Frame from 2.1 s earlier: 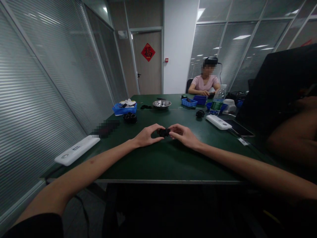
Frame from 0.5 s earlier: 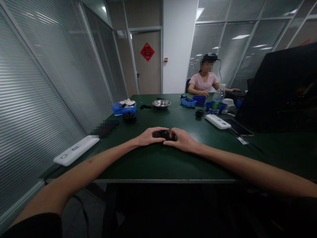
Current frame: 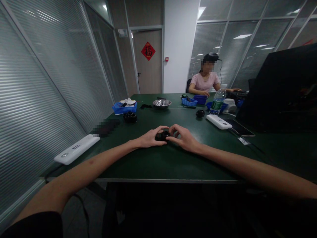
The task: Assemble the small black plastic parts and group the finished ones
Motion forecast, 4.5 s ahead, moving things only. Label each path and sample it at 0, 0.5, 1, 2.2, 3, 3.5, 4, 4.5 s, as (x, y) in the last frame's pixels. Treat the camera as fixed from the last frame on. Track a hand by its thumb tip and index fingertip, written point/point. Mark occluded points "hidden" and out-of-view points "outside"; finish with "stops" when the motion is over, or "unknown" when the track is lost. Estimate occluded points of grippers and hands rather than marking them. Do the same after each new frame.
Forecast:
left hand: (166, 144)/(170, 128) (165, 139)/(165, 131) stops

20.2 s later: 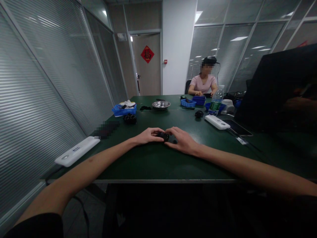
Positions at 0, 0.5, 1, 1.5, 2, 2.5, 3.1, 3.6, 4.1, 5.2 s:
black plastic mouse shell: (163, 137) (163, 137) (163, 137) (163, 137) (163, 137) (164, 136) (164, 136) (159, 138) (145, 124) (134, 120)
left hand: (162, 141)/(166, 134) (162, 141)/(165, 134) (163, 141)/(166, 134) (163, 141)/(166, 134) (163, 141)/(166, 134) (163, 134)/(166, 134) (165, 138)/(166, 139) (162, 145)/(165, 137) (150, 128)/(144, 127) (140, 125)/(135, 129)
right hand: (167, 144)/(165, 135) (167, 144)/(166, 135) (168, 144)/(165, 135) (168, 143)/(164, 136) (167, 144)/(166, 135) (170, 141)/(164, 134) (174, 139)/(165, 139) (175, 146)/(163, 149) (172, 145)/(164, 147) (170, 146)/(164, 148)

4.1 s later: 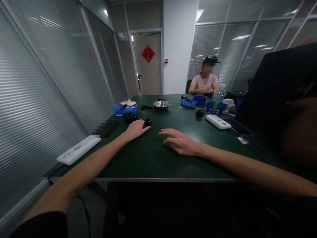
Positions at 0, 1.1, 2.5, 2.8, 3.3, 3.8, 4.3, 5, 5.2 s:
black plastic mouse shell: (146, 124) (134, 120) stops
black plastic mouse shell: (200, 115) (200, 115) (199, 116) (195, 117) (159, 137) (161, 136) stops
left hand: (151, 127)/(144, 126) (140, 125)/(136, 129) (148, 129)/(143, 133) (149, 129)/(143, 133) (158, 143)/(153, 141) (160, 145)/(154, 139) (162, 144)/(154, 138) (162, 142)/(155, 138) (161, 142)/(157, 138)
right hand: (172, 144)/(164, 146) (170, 145)/(165, 147) (198, 116)/(200, 114) (192, 118)/(193, 117) (161, 140)/(161, 133) (161, 143)/(160, 133) (161, 140)/(163, 134) stops

